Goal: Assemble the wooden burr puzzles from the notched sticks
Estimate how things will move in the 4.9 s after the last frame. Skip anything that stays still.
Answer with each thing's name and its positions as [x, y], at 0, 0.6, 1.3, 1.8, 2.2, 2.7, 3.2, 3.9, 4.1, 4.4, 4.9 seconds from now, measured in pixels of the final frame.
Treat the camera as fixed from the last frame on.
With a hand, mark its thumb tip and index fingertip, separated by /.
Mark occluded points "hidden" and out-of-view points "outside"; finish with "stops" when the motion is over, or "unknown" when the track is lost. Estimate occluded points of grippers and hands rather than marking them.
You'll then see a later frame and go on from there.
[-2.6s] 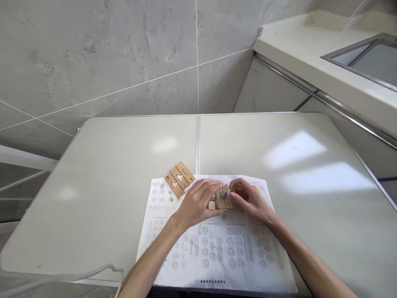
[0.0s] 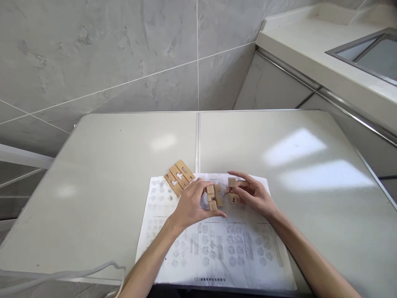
short notched wooden stick: [233, 190] [230, 199] [221, 198] [217, 205] [219, 200] [218, 195] [209, 184] [207, 182] [211, 185] [213, 187] [213, 188]
short notched wooden stick: [212, 198] [214, 199] [215, 204] [216, 199] [219, 205] [220, 202] [212, 190] [209, 188] [214, 192] [216, 193] [217, 196]
short notched wooden stick: [219, 196] [219, 196] hidden hidden hidden hidden hidden [226, 185] [225, 189] [225, 191] [226, 192]
left hand: [229, 221]/[216, 185] [230, 223]/[219, 189] [231, 222]/[220, 193] [230, 219]/[221, 194] [230, 223]/[223, 194] [231, 220]/[221, 188] [222, 201]/[209, 179] [221, 198]/[207, 176] [226, 204]/[213, 180] [227, 206]/[214, 182] [226, 208]/[214, 181]
right hand: [234, 187]/[227, 174] [228, 197]/[229, 199] [228, 199]/[225, 202] [222, 206]/[230, 208] [224, 199]/[233, 205] [229, 192]/[231, 200] [217, 205]/[223, 201] [227, 192]/[225, 189] [225, 196]/[223, 192] [224, 195]/[221, 192] [231, 194]/[225, 194]

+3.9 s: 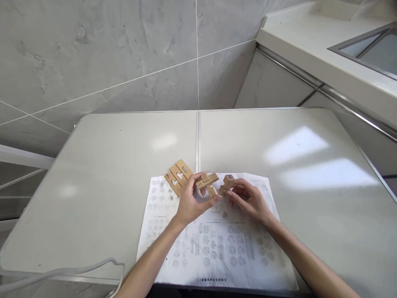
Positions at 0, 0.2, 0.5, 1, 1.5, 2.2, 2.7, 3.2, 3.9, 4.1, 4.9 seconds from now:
short notched wooden stick: [207, 181] [212, 185] [213, 187] [214, 188] [215, 191] [221, 196] [218, 198] [230, 190] [260, 181] [262, 181] [265, 181]
short notched wooden stick: [210, 188] [215, 191] [217, 193] [218, 196] [218, 195] [222, 200] [221, 197] [232, 184] [262, 177] stops
short notched wooden stick: [226, 185] [225, 189] [226, 191] [227, 192] [227, 196] [226, 202] [225, 200] [234, 192] [260, 183] stops
left hand: [222, 197]/[208, 176] [226, 204]/[213, 180] [228, 206]/[214, 181] [227, 207]/[215, 181] [225, 207]/[217, 181] [230, 215]/[225, 187] [229, 213]/[226, 184] [228, 209]/[221, 179] [223, 203]/[220, 182] [223, 202]/[221, 183] [201, 190]/[196, 176]
right hand: [228, 192]/[225, 189] [225, 195]/[223, 191] [225, 195]/[222, 191] [232, 194]/[226, 193] [232, 199]/[229, 189] [229, 205]/[223, 190] [229, 193]/[225, 199] [240, 185]/[237, 193] [268, 181]/[270, 186] [268, 183]/[270, 187] [273, 211]/[268, 209]

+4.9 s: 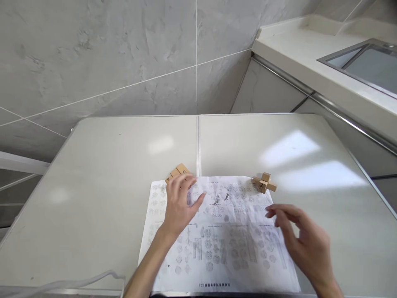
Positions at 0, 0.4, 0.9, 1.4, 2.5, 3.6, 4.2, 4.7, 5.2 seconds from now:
flat wooden slat with side notch, marked 3: [169, 180] [178, 187] [180, 186] [190, 195] [192, 205] [196, 213] [192, 215] [191, 211] [195, 207]
flat wooden slat with side notch: [176, 173] [182, 180] [184, 178] [195, 190] [199, 202] stops
flat wooden slat with closed slot: [183, 170] [187, 174] [188, 172] [200, 185] [214, 203] [213, 201] [210, 201] [202, 202] [194, 209]
left hand: [203, 193]/[198, 179] [194, 189]/[178, 166] [193, 183]/[180, 164] [204, 197]/[194, 173] [196, 209]/[189, 207] [194, 218]/[199, 230] [195, 219]/[200, 230] [194, 215]/[200, 225] [195, 212]/[200, 223]
right hand: [275, 213]/[270, 211] [237, 216]/[234, 222] [236, 216]/[233, 221] [237, 214]/[233, 220] [216, 209]/[222, 208] [214, 210]/[220, 221] [217, 213]/[211, 208] [218, 220]/[204, 198] [214, 225]/[198, 206]

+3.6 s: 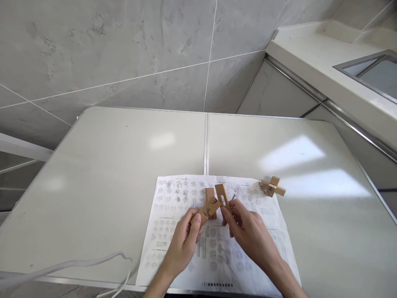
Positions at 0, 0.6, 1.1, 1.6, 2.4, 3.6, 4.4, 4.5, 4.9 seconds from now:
flat wooden slat with side notch, marked 3: [208, 210] [206, 212] [204, 209] [208, 205] [205, 203] [190, 197] [185, 199] stops
flat wooden slat with side notch: [210, 196] [210, 196] [210, 196] [210, 196] [210, 196] [208, 205] [202, 206] stops
flat wooden slat with closed slot: [223, 199] [219, 200] [212, 199] [204, 206] [203, 208] [189, 204] [185, 205] stops
left hand: [202, 216]/[205, 228] [203, 216]/[206, 228] [202, 212]/[206, 222] [204, 209]/[207, 221] [202, 211]/[209, 214] [191, 209]/[195, 213] [187, 210]/[194, 213] [189, 211]/[195, 213] [190, 211]/[195, 218]
right hand: [223, 209]/[227, 220] [226, 212]/[219, 206] [227, 219]/[215, 196] [222, 224]/[208, 204] [215, 222]/[204, 211] [214, 216]/[207, 191] [203, 223]/[206, 200] [203, 225]/[207, 200] [201, 228]/[208, 204]

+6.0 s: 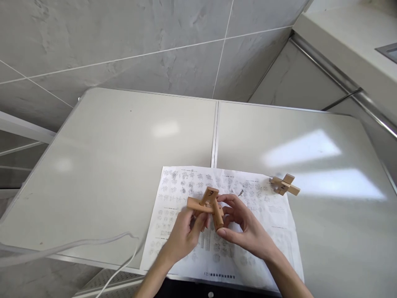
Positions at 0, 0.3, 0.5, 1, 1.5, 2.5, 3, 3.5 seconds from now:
flat wooden slat with side notch, marked 3: [207, 199] [210, 203] [214, 204] [217, 205] [221, 205] [215, 218] [263, 174] [262, 173]
flat wooden slat with side notch: [216, 213] [216, 215] [216, 216] [217, 218] [218, 214] [210, 223] [261, 181] [263, 180]
flat wooden slat with closed slot: [202, 207] [208, 210] [212, 212] [215, 212] [216, 210] [206, 217] [264, 179] [266, 177]
left hand: [207, 212]/[207, 222] [212, 214]/[219, 227] [212, 216]/[223, 225] [215, 219]/[224, 226] [213, 218]/[221, 224] [198, 209]/[196, 235] [200, 208]/[199, 224] [202, 208]/[200, 224]
right hand: [216, 230]/[216, 204] [214, 231]/[216, 204] [214, 233]/[215, 201] [214, 233]/[224, 204] [215, 228]/[229, 209] [220, 213]/[219, 227] [263, 188]/[263, 195] [266, 185]/[266, 189]

